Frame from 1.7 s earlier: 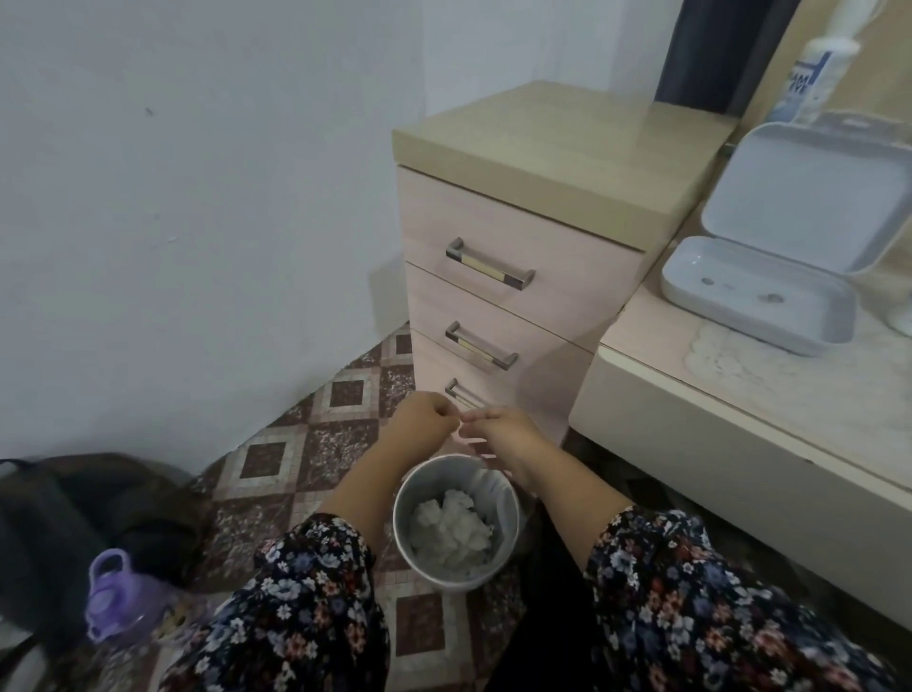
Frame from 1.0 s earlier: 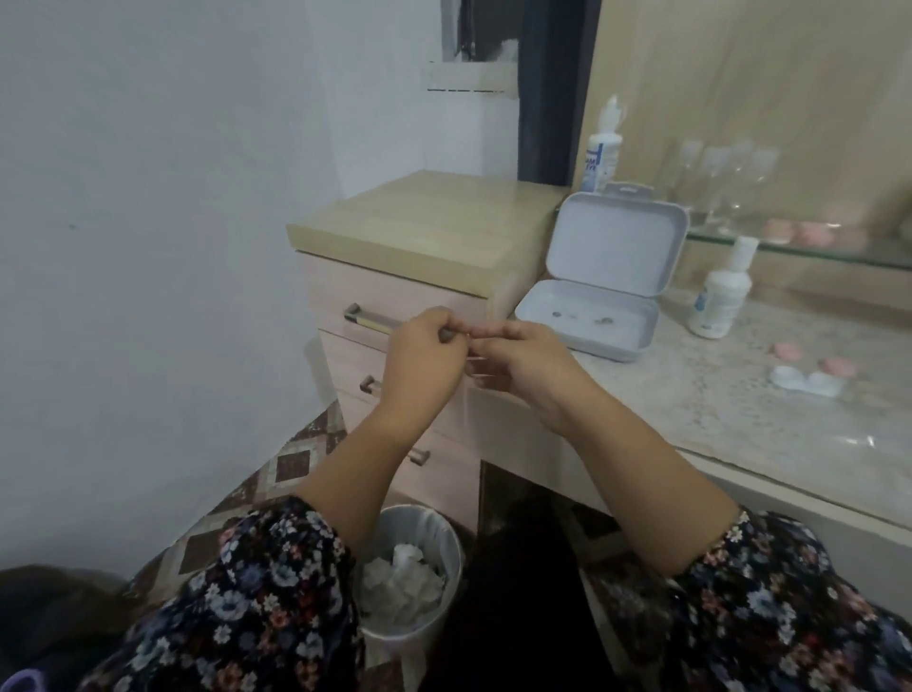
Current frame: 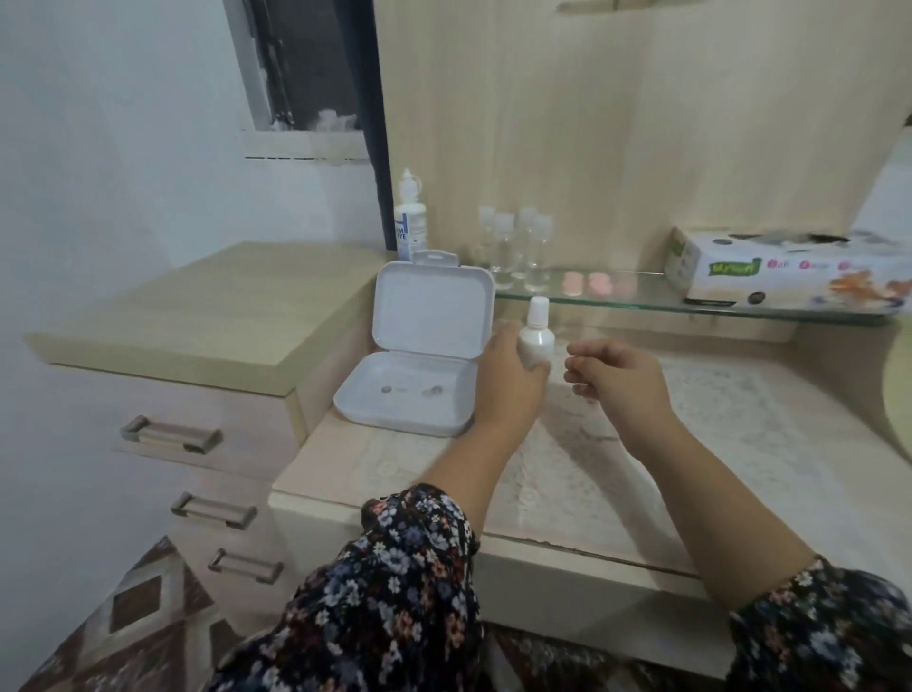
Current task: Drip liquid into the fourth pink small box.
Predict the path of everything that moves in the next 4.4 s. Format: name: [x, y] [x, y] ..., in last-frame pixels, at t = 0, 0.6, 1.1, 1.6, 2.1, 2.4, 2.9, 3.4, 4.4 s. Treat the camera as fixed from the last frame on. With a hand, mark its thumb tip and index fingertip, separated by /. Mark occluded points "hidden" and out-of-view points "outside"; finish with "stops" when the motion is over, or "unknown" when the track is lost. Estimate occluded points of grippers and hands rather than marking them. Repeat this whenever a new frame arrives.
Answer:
small white dropper bottle: [536, 348] [556, 355] [553, 356] [554, 359] [560, 360] [562, 360] [552, 356] [553, 357] [544, 356]
white bottle cap: [539, 311] [584, 323] [592, 333] [597, 337] [599, 333] [603, 333] [630, 348] hidden hidden
white contact lens case base: [612, 425] [612, 425] [612, 425] [612, 425] [612, 425] [612, 425] [612, 425] [612, 425] [618, 371]
left hand: [545, 360]/[531, 332] [575, 365]/[569, 327] [559, 374]/[568, 329] [559, 373]/[569, 332] [572, 376]/[575, 340] [578, 377]/[579, 337] [566, 375]/[567, 335] [564, 374]/[563, 339] [550, 372]/[562, 331]
right hand: [576, 357]/[569, 348] [596, 314]/[599, 322] [605, 335]/[603, 314] [597, 335]/[606, 320] [606, 339]/[605, 301] [613, 337]/[625, 287] [635, 346]/[643, 304] [615, 365]/[617, 362] [627, 374]/[625, 364]

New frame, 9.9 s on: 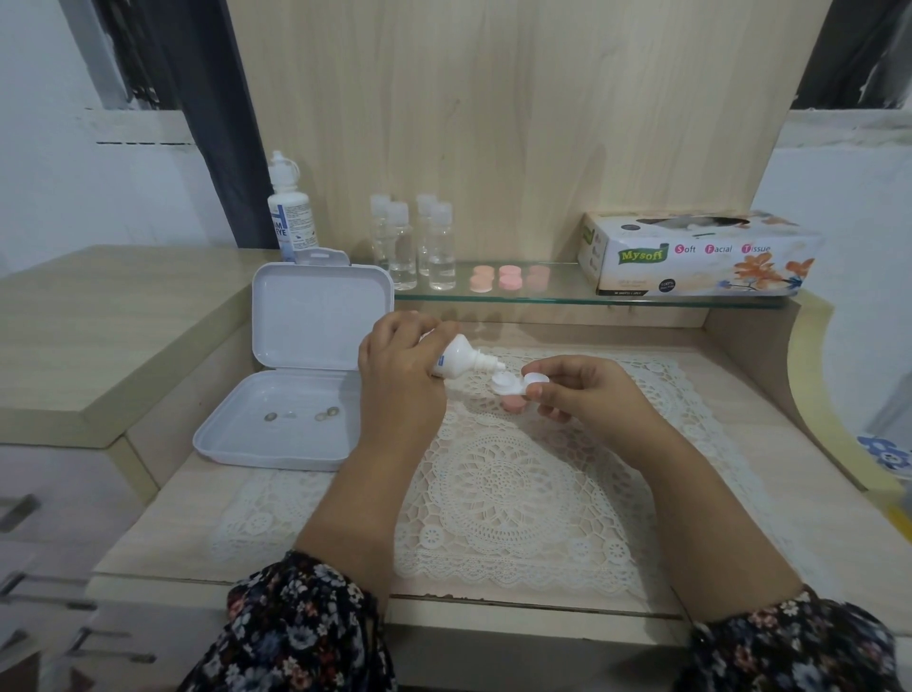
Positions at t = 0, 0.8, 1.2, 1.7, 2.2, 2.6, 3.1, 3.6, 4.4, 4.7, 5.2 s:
small white dropper bottle: [452, 355] [453, 353] [474, 360] stops
left hand: [424, 377]/[454, 335] [427, 376]/[453, 332] [440, 378]/[472, 333] stops

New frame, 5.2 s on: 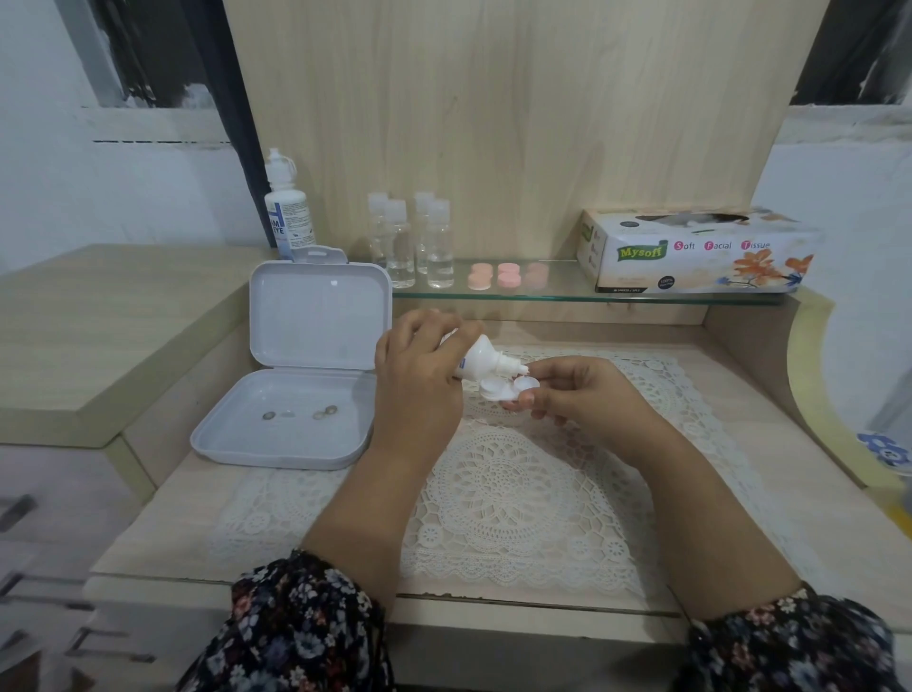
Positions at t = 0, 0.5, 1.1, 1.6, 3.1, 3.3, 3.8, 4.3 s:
white bottle cap: hidden hidden hidden hidden hidden hidden [537, 346] [521, 357]
white contact lens case base: [510, 388] [509, 388] [509, 388] [510, 388] [525, 431] stops
left hand: [439, 374]/[472, 331] [439, 374]/[474, 332] [440, 372]/[472, 331] [443, 371]/[472, 329] [470, 384]/[463, 332] [470, 383]/[465, 328] [470, 386]/[465, 331] [477, 389]/[471, 335]
right hand: [516, 399]/[512, 378] [517, 400]/[511, 380] [516, 401]/[510, 380] [517, 401]/[510, 380] [545, 376]/[530, 347] [534, 384]/[524, 364] [543, 356]/[540, 329] [545, 336]/[534, 363]

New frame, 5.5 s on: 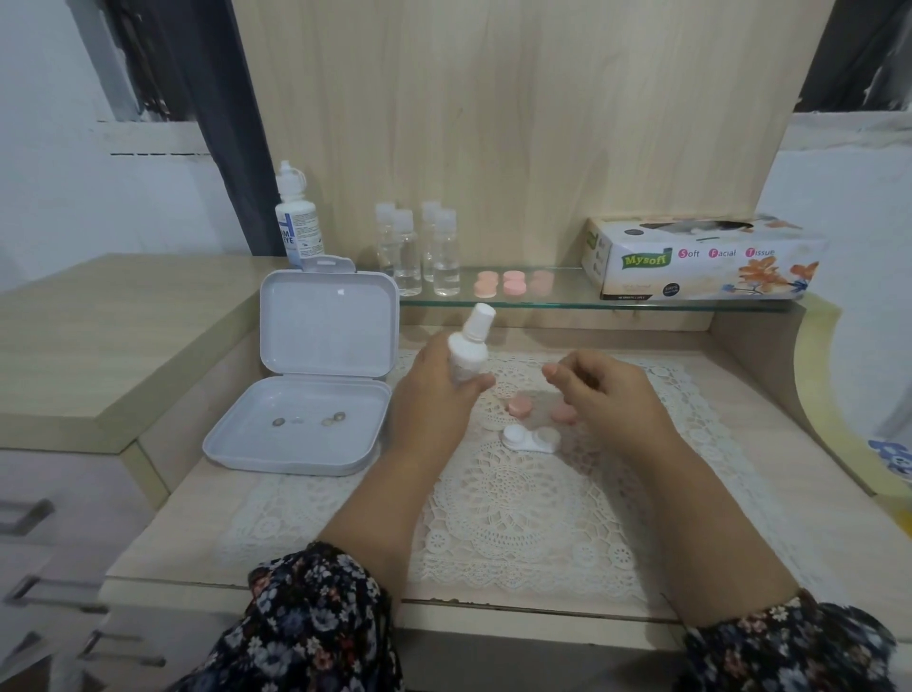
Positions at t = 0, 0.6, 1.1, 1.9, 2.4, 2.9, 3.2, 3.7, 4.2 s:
small white dropper bottle: [465, 358] [437, 355] [443, 366] stops
white bottle cap: [479, 322] [441, 318] stops
round pink lens case lid: [519, 407] [519, 407] [519, 412] [519, 421] [522, 423] stops
left hand: [494, 372]/[463, 342] [450, 332]/[421, 301] [493, 415]/[528, 385] [527, 423]/[536, 409] [539, 427]/[533, 403] [533, 430]/[537, 406] [520, 431]/[538, 416] [525, 436]/[537, 397] [531, 437]/[540, 395]
right hand: [544, 366]/[550, 391] [537, 459]/[538, 428] [539, 453]/[540, 433] stops

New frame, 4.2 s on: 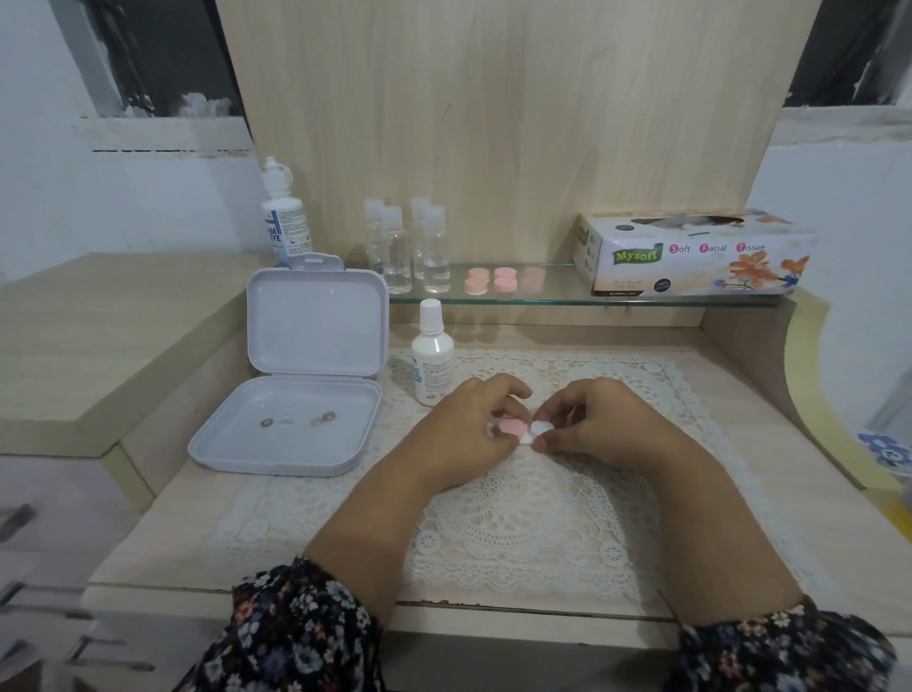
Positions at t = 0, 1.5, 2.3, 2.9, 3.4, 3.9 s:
left hand: [522, 435]/[532, 392] [519, 419]/[513, 402] stops
right hand: [532, 445]/[533, 429] [530, 420]/[526, 408] [532, 424]/[517, 379] [529, 423]/[516, 395] [522, 428]/[516, 409] [518, 426]/[519, 412]

